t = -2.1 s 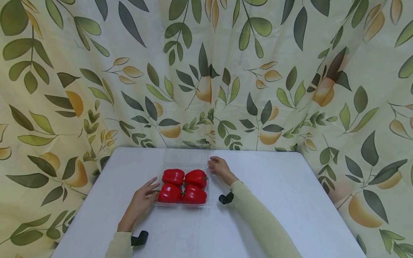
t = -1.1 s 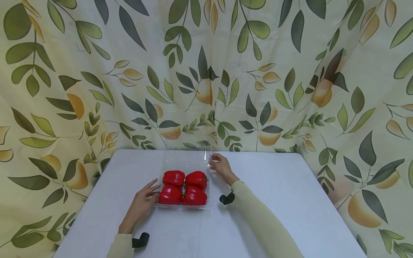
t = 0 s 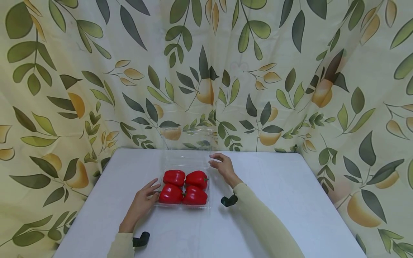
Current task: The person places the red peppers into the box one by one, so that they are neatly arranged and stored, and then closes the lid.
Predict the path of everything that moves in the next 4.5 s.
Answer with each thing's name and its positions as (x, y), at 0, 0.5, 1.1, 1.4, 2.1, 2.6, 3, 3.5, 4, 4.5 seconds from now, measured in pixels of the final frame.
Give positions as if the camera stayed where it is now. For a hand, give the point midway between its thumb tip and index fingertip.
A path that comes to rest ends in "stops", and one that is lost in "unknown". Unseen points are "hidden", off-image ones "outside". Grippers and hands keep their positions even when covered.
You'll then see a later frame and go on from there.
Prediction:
clear plastic clamshell box: (185, 174) (184, 173) (185, 173) (185, 174) (185, 174) (184, 175) (184, 178) (184, 179) (183, 182) (183, 183)
left hand: (168, 188) (162, 178) (158, 146) (162, 136) (165, 137) (163, 142) (162, 148) (160, 158) (159, 164) (159, 169)
right hand: (218, 159) (218, 159) (218, 160) (218, 160) (218, 161) (228, 154) (226, 156) (223, 162) (220, 168) (219, 173)

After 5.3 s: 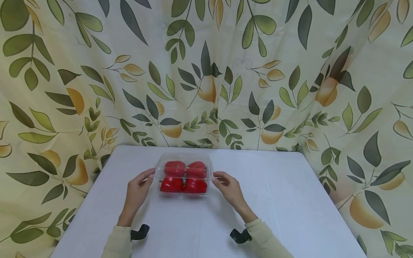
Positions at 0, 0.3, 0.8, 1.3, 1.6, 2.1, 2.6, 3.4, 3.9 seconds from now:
left hand: (162, 172) (163, 174) (164, 179) stops

